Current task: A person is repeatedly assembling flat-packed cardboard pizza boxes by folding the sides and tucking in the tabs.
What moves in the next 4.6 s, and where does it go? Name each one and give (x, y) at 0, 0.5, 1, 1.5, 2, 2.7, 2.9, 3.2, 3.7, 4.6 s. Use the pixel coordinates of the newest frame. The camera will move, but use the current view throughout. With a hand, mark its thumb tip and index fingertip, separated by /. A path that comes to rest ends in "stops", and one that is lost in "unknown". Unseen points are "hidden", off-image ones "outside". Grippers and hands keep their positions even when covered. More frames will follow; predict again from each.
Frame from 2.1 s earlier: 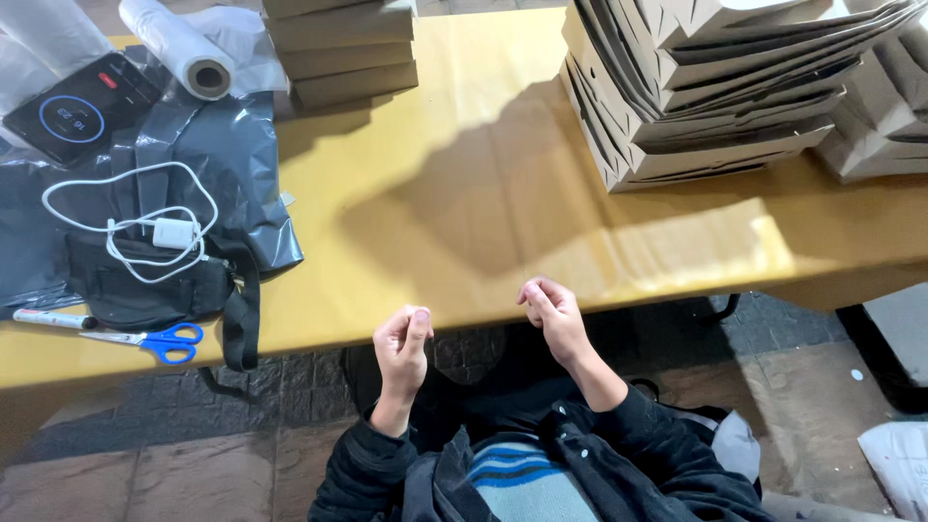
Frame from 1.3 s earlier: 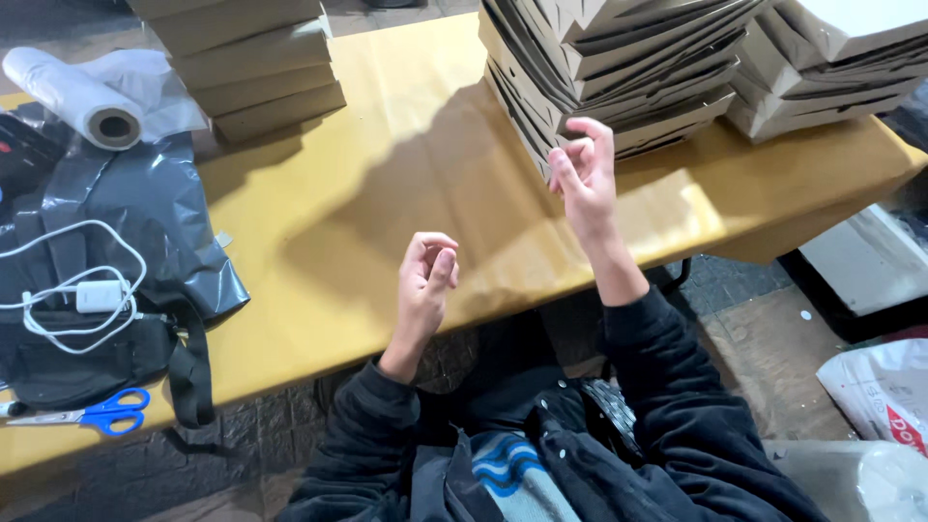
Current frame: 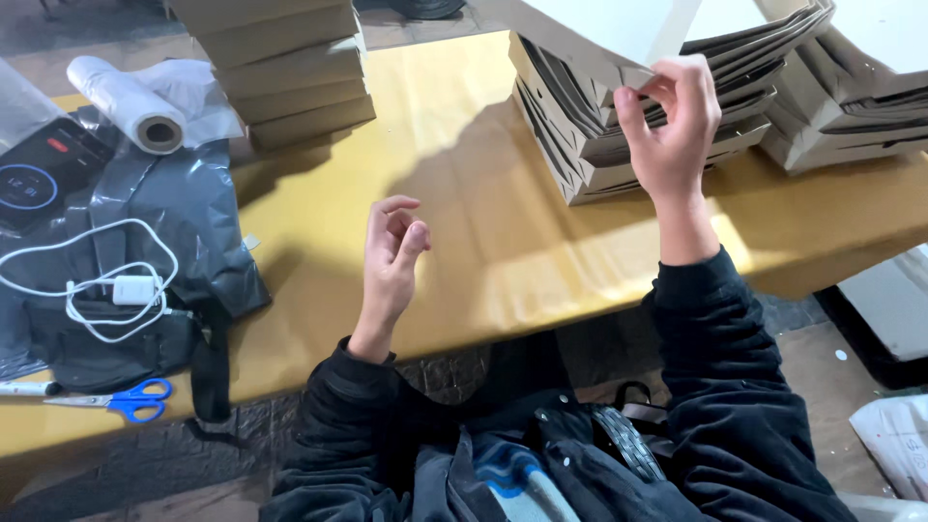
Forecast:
shallow cardboard pizza box tray: (609, 20) (392, 122) (394, 228) (401, 248) (401, 249) (400, 246) (401, 246) (410, 245) (410, 246) (403, 227)
left hand: (419, 225)/(416, 208) (278, 281)/(266, 237) (295, 328)/(273, 295) (340, 323)/(323, 308) (504, 302)/(507, 282) (506, 285)/(506, 282) (495, 288)/(496, 280) (387, 294)/(404, 282) (405, 342)/(407, 341) (477, 310)/(474, 311)
right hand: (625, 86)/(646, 78) (551, 218)/(562, 203) (515, 285)/(517, 270) (511, 301)/(512, 291) (514, 294)/(511, 276) (513, 294)/(508, 272) (521, 284)/(514, 272) (542, 261)/(536, 262) (532, 245)/(539, 209) (483, 316)/(486, 282)

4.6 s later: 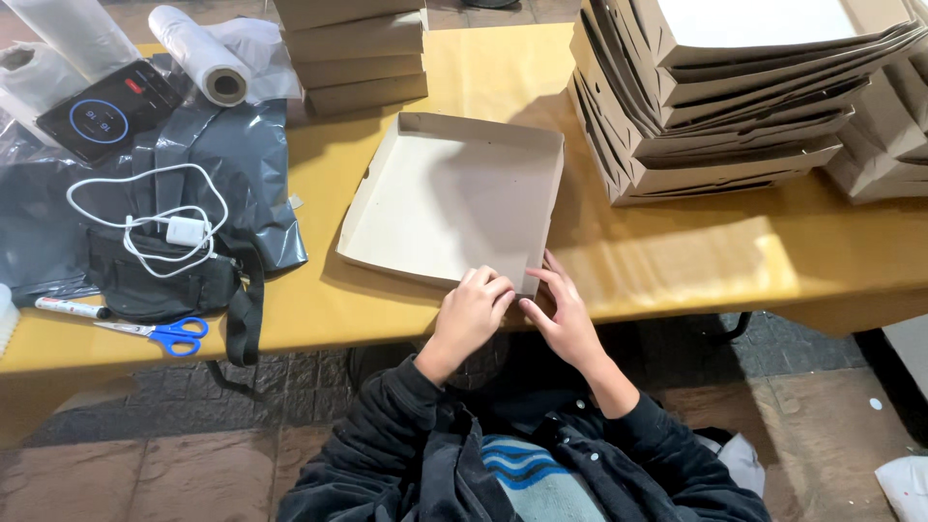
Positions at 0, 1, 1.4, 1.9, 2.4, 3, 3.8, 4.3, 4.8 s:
shallow cardboard pizza box tray: (454, 203) (479, 199) (468, 202) (458, 204) (455, 207) (481, 218) stops
left hand: (513, 295)/(510, 297) (420, 292)/(408, 285) (433, 323)/(435, 306) (454, 307)/(472, 313) (440, 284)/(450, 277) (373, 285)/(392, 283) (406, 318)/(428, 324) (420, 311)/(444, 311) (429, 303)/(442, 304)
right hand: (519, 303)/(526, 269) (587, 266)/(589, 259) (581, 254)/(589, 221) (528, 285)/(533, 248) (495, 315)/(489, 292) (578, 261)/(564, 272) (574, 265)/(578, 246) (500, 327)/(490, 306) (494, 332)/(485, 305)

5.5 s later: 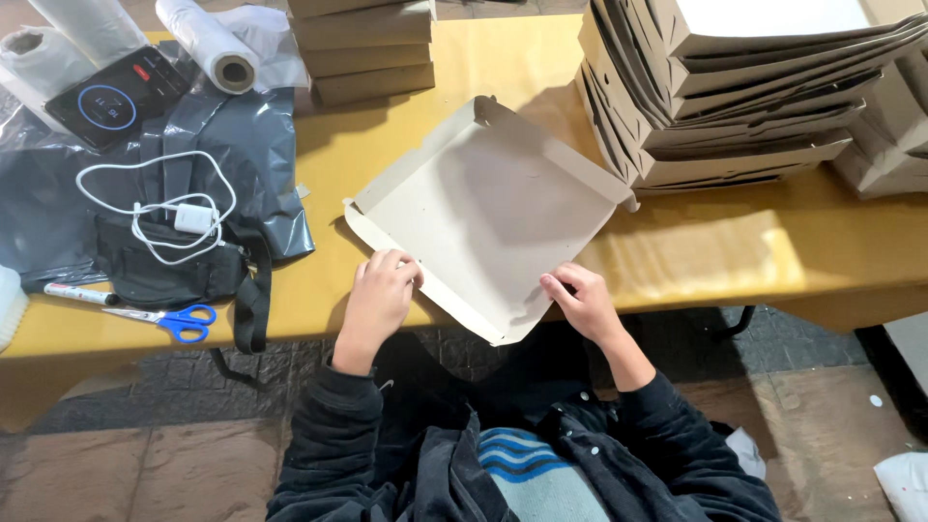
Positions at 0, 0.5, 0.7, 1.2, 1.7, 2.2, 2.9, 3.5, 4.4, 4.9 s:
shallow cardboard pizza box tray: (489, 218) (450, 232) (449, 219) (451, 210) stops
shallow cardboard pizza box tray: (773, 13) (773, 13) (773, 13) (773, 13) (773, 13) (773, 13) (760, 26) (729, 23) (455, 87) (442, 203)
left hand: (409, 279)/(415, 289) (390, 271)/(382, 255) (392, 272)/(386, 252) (411, 278)/(397, 248) unknown
right hand: (542, 275)/(551, 297) (535, 283)/(548, 285) (552, 258)/(555, 250) (550, 246)/(549, 224) (521, 284)/(528, 249) (559, 239)/(567, 199) (665, 51)/(691, 29) (720, 43)/(730, 29) (565, 208)/(564, 202) (542, 274)/(543, 267)

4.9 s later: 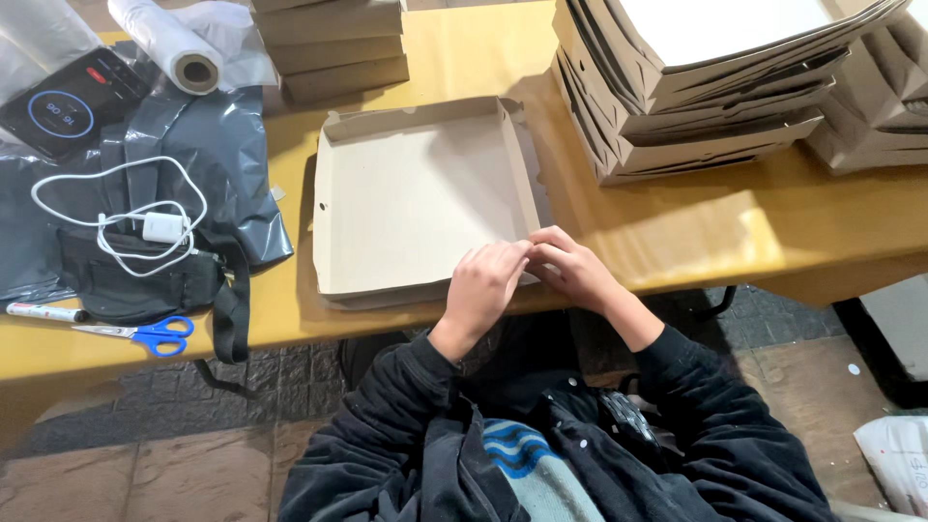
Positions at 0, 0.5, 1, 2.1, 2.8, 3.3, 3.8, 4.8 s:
left hand: (525, 263)/(531, 246) (522, 264)/(525, 240) (360, 259)/(373, 249) (339, 252)/(348, 245) (299, 265)/(318, 273) (329, 280)/(344, 295) (345, 271)/(354, 278) (419, 337)/(421, 311)
right hand: (526, 264)/(526, 258) (546, 270)/(547, 262) (508, 269)/(496, 262) (401, 307)/(385, 309) (533, 276)/(522, 274) (552, 236)/(539, 220) (545, 252)/(541, 225) (562, 223)/(575, 186)

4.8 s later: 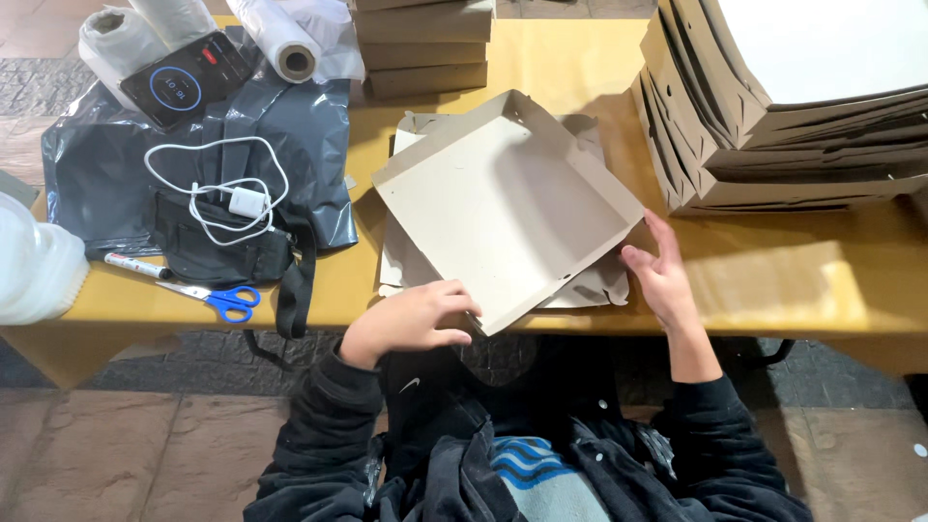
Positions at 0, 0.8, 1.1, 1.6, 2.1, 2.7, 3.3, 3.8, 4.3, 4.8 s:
left hand: (474, 342)/(478, 317) (560, 361)/(592, 317) (500, 294)/(513, 280) (403, 268)/(415, 274) (424, 269)/(434, 270) (418, 275)/(419, 258) (414, 270)/(419, 239) (399, 257)/(414, 265) (406, 262)/(415, 274) (413, 268)/(422, 273)
right hand: (631, 249)/(648, 212) (601, 278)/(610, 224) (620, 277)/(619, 221) (626, 263)/(623, 209) (621, 260)/(621, 209) (607, 263)/(608, 232) (581, 289)/(580, 251) (580, 282)/(576, 248) stops

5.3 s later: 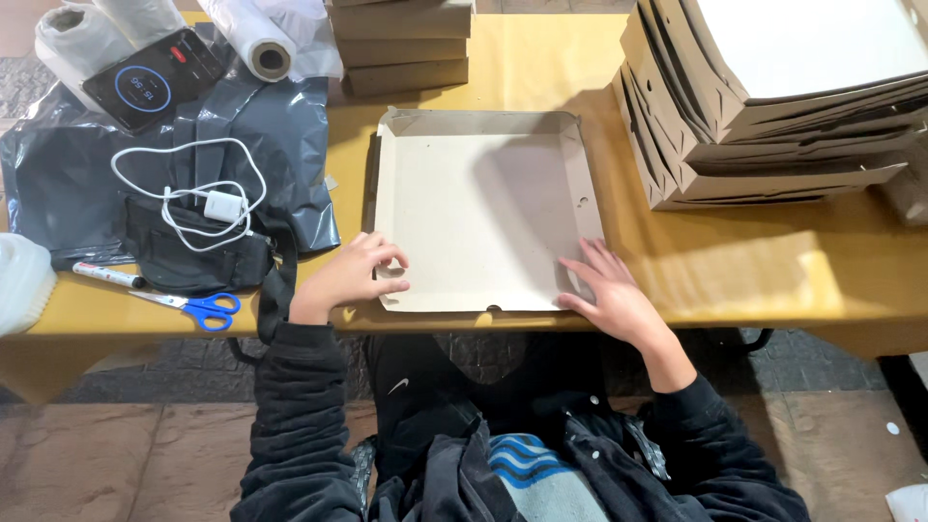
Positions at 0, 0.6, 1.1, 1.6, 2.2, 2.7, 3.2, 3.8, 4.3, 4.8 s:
shallow cardboard pizza box tray: (798, 36) (798, 36) (798, 36) (798, 36) (855, 46) (837, 45) (866, 47) (544, 104) (502, 210) (499, 212)
left hand: (408, 284)/(401, 272) (416, 291)/(399, 263) (468, 278)/(445, 245) (483, 283)/(455, 244) (559, 289)/(553, 264) (559, 289)/(552, 266) (550, 285)/(549, 266) (547, 298)/(552, 281) (563, 294)/(569, 276) (579, 284)/(580, 272)
right hand: (557, 298)/(559, 262) (557, 288)/(566, 251) (558, 285)/(569, 248) (596, 247)/(606, 216) (750, 82)/(749, 93) (804, 29)/(819, 65) (820, 43)/(850, 28) (639, 210)/(646, 204) (585, 272)/(587, 268) (594, 282)/(596, 269)

